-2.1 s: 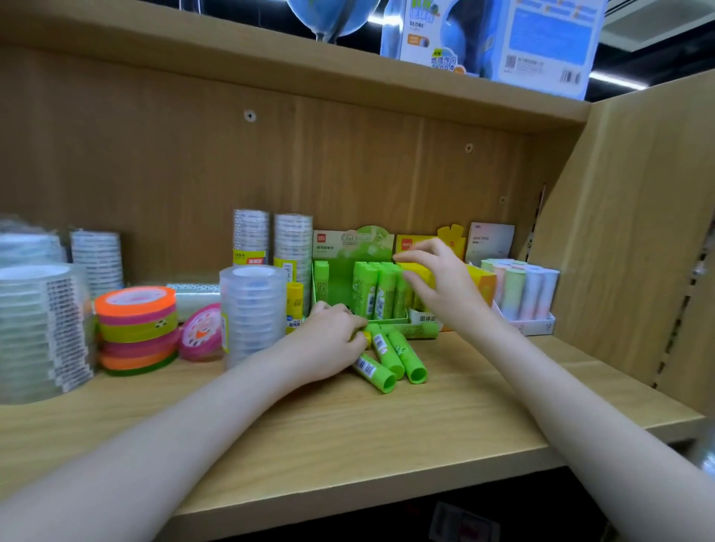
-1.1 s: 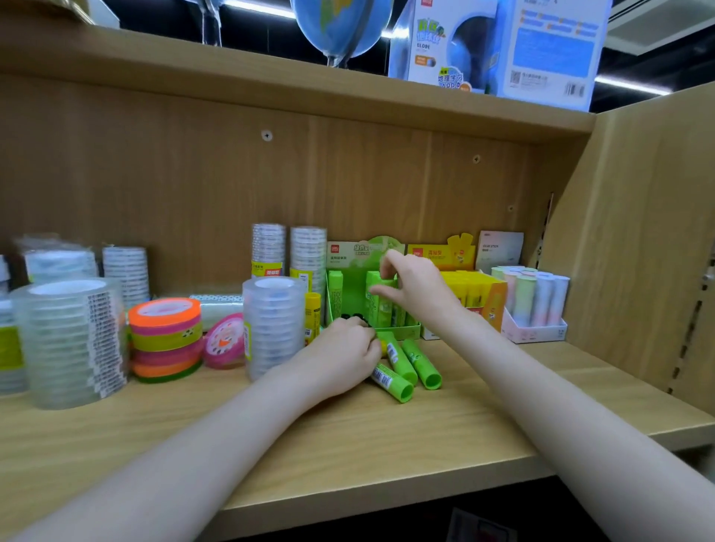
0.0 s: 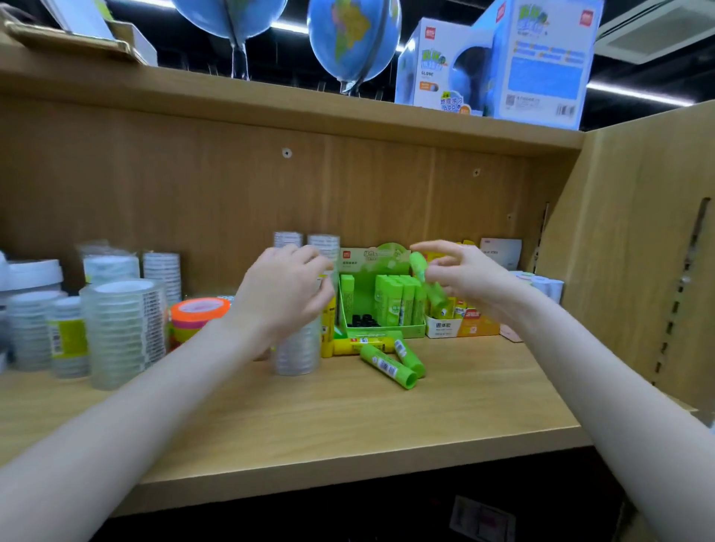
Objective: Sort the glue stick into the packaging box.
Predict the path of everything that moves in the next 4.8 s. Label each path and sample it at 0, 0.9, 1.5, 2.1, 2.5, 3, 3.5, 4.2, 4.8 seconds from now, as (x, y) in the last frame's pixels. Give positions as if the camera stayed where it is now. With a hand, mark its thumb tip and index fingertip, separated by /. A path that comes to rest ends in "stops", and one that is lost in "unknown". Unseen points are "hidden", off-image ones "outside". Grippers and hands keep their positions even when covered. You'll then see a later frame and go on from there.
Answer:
green glue stick: (429, 282) (370, 296) (369, 296) (367, 296) (367, 296) (367, 296) (367, 296) (367, 296) hidden
green glue stick: (409, 358) (409, 358) (409, 358) (409, 358) (409, 358) (409, 358) (409, 358) (418, 353) (368, 297)
yellow glue stick: (327, 326) (327, 326) (327, 326) (406, 281) (449, 263) (441, 278) (444, 298) (448, 300) hidden
left hand: (327, 280)/(322, 285) (319, 276)/(315, 293) (318, 273)/(318, 274) (330, 280)/(329, 281) (353, 290)/(346, 298) (388, 333)/(388, 328) (388, 330)/(389, 326) (352, 301)/(341, 308) (327, 293)/(316, 305)
right hand: (421, 276)/(406, 248) (365, 276)/(371, 273) (347, 302)/(332, 262) (401, 267)/(397, 251) (441, 245)/(455, 234) (432, 286)/(431, 265) (428, 285)/(432, 280) (425, 369)/(426, 350) (362, 274)/(369, 268)

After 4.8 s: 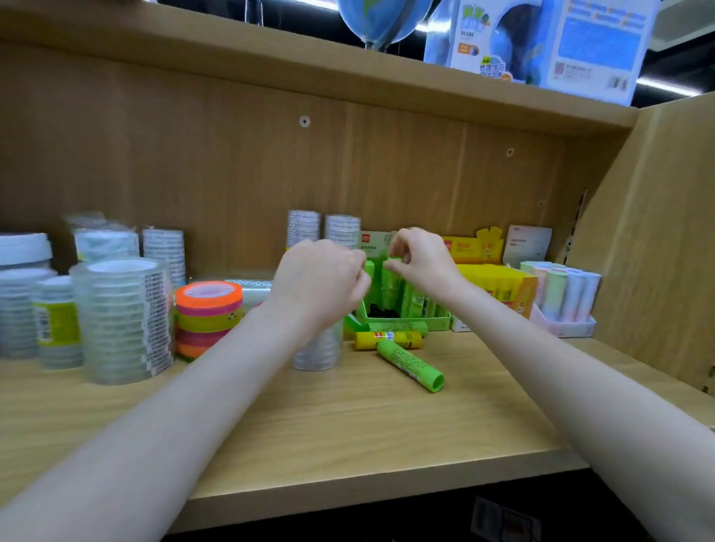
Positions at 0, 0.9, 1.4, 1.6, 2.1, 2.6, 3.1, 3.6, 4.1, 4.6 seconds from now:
green glue stick: (410, 365) (413, 341) (392, 284) (393, 289) (396, 286) (396, 286) hidden hidden hidden hidden
yellow glue stick: (388, 340) (388, 340) (388, 340) (388, 340) (389, 339) (496, 350) (493, 262) (497, 283) (471, 289) hidden
green glue stick: (398, 327) (398, 327) (398, 327) (398, 327) (405, 334) (412, 340) (412, 278) (413, 285) (401, 282) (401, 289)
left hand: (351, 279)/(339, 292) (349, 275)/(338, 291) (355, 271)/(343, 287) (352, 272)/(341, 286) (361, 274)/(346, 289) (411, 323)/(416, 309) (418, 279)/(422, 241) (424, 286)/(429, 255) (407, 274)/(409, 246) (404, 288)/(405, 259)
right hand: (384, 260)/(392, 253) (409, 349)/(406, 321) (383, 280)/(395, 254) (388, 275)/(399, 258) (392, 341)/(379, 320) (499, 359)/(492, 338) (479, 264)/(480, 245) (471, 282)/(487, 274) (462, 288)/(469, 269) (466, 294)/(457, 280)

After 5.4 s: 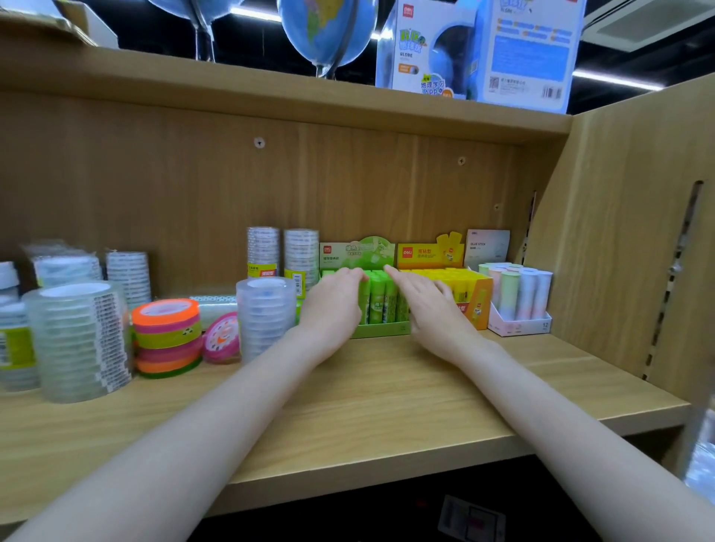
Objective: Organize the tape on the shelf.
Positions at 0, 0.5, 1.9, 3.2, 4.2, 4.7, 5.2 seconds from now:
wide clear tape stack with blue and yellow label: (266, 318) (233, 350) (150, 356) (159, 355) (166, 351) (167, 351) (177, 347)
lime green tape roll: hidden hidden (168, 427) (168, 427) (168, 427) (168, 427) (244, 388)
orange tape roll: hidden (287, 340) (292, 323) (299, 359) (310, 352) (310, 352) (291, 363)
pink tape roll: hidden hidden (260, 345) (260, 345) (271, 342) (286, 302) (283, 356)
magenta and orange tape rolls: (222, 338) (222, 338) (222, 338) (222, 338) (262, 323) (272, 277) (280, 326)
green tape roll: hidden hidden hidden hidden hidden (266, 287) (270, 341)
left hand: (341, 295)/(365, 268) (278, 270)/(281, 272) (182, 341)/(175, 304) (182, 342)/(176, 297) (183, 339)/(176, 297) (179, 340)/(177, 298) (186, 337)/(174, 296)
right hand: (419, 308)/(387, 260) (306, 333)/(295, 275) (281, 326)/(271, 298) (244, 343)/(240, 311) (253, 342)/(274, 315) (259, 301)/(281, 272) (257, 399)/(270, 314)

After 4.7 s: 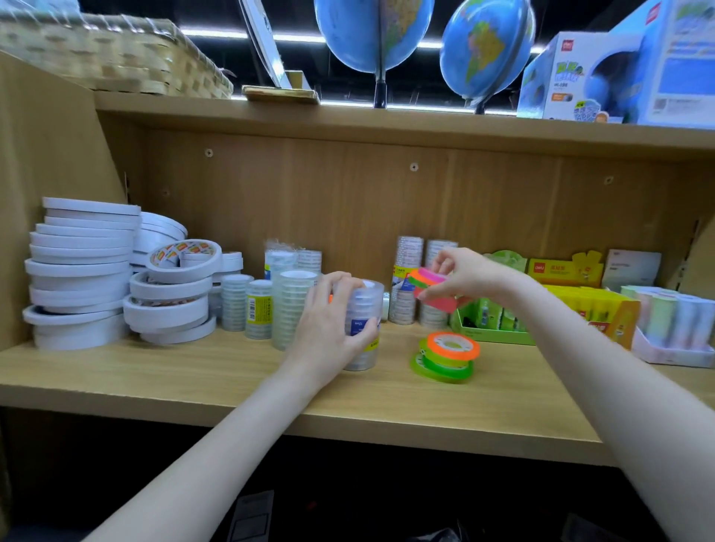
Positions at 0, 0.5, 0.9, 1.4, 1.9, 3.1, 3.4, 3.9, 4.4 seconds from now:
lime green tape roll: (448, 356) (434, 357) (430, 349) (430, 349) (430, 349) hidden hidden (428, 348) (422, 344)
orange tape roll: (452, 345) (444, 350) (436, 344) (436, 344) (436, 344) (430, 341) (427, 338) (422, 334) (421, 331)
pink tape roll: (439, 301) (446, 342) (437, 333) (437, 333) (437, 333) (430, 332) (427, 328) (422, 323) (420, 319)
magenta and orange tape rolls: (428, 278) (440, 319) (431, 310) (440, 293) (439, 305) (467, 363) (467, 363) (467, 368) (453, 351)
green tape roll: (421, 286) (431, 329) (420, 320) (424, 309) (417, 315) (429, 313) (435, 329) (471, 351) (456, 339)
left hand: (378, 317)/(365, 288) (372, 317)/(363, 286) (376, 314)/(356, 273) (366, 319)/(366, 285) (388, 343)/(402, 301) (430, 348)/(397, 285) (446, 350)/(419, 302) (432, 344)/(405, 306) (433, 350)/(400, 293)
right hand: (418, 297)/(433, 275) (421, 373)/(430, 308) (418, 316)/(421, 303) (427, 305)/(436, 288) (415, 312)/(435, 299) (417, 313)/(415, 302) (441, 314)/(436, 304) (468, 364)/(465, 336) (454, 357)/(445, 324)

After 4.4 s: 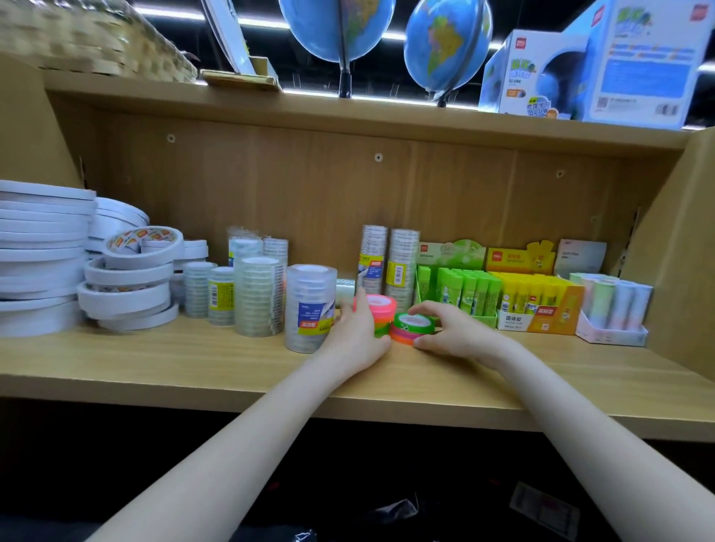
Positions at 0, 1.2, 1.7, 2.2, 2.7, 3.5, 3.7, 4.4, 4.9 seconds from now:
wide clear tape stack with blue and yellow label: (311, 308) (384, 266) (392, 277) (383, 280) stops
lime green tape roll: (381, 327) (362, 326) stops
orange tape roll: (381, 315) (366, 317) stops
long wrapped pack of clear tape: (345, 293) (345, 293) (345, 293) (322, 277) (359, 204) (337, 272) (337, 271) (324, 264) (324, 264)
tall stack of multicolored tape: (293, 289) (293, 289) (293, 289) (293, 289) (293, 289) (293, 289) (293, 289) (298, 298) (309, 312)
left hand: (391, 333)/(361, 279) (338, 299)/(345, 274) (288, 262)/(296, 252) (278, 259)/(279, 265) (280, 258)/(281, 263) (279, 258)/(279, 263) (279, 258)/(279, 264) (243, 246)/(261, 264) (263, 278)/(260, 265)
right hand: (411, 339)/(405, 309) (376, 270)/(389, 248) (359, 255)/(363, 240) (324, 286)/(308, 251) (357, 215)/(384, 164) (340, 267)/(343, 240) (344, 254)/(343, 239) (292, 313)/(283, 277) (295, 285)/(298, 277)

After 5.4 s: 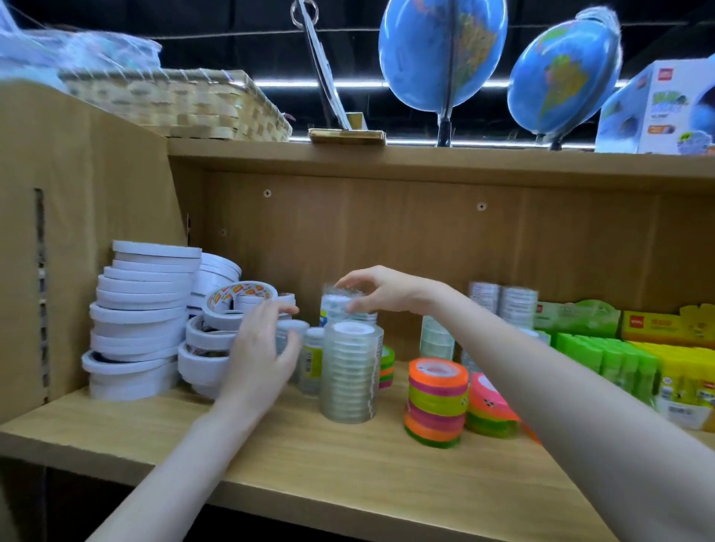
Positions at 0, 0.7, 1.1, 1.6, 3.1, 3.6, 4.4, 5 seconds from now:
long wrapped pack of clear tape: (437, 338) (437, 338) (437, 338) (437, 338) (437, 338) (437, 338) (437, 338) (457, 318)
large clear tape stack: (351, 370) (351, 370) (351, 370) (359, 368) (431, 365) stops
clear tape stack in torn wrapper: (336, 306) (403, 298) (405, 343) (405, 343) hidden hidden (416, 311) (419, 312)
short clear tape stack: (290, 343) (304, 354) (309, 346) (287, 353) hidden hidden (306, 331) (306, 331)
short clear tape stack with yellow label: (313, 360) (313, 360) (313, 360) (313, 360) (337, 342) (337, 335) (327, 333) (327, 333)
narrow clear tape stack: hidden (331, 314) (331, 314) (331, 314) (358, 331) (359, 331) (389, 321) hidden
left hand: (300, 325)/(303, 312) (308, 351)/(322, 329) (304, 347)/(318, 324) (267, 349)/(285, 328) (337, 353)/(332, 312) (342, 346)/(332, 305) (396, 323)/(388, 294) (415, 317)/(415, 294)
right hand: (343, 307)/(333, 290) (406, 277)/(409, 269) (390, 293)/(392, 273) (341, 375)/(327, 329) (363, 318)/(353, 302) (364, 316)/(356, 303) (417, 316)/(421, 302) (457, 320)/(459, 304)

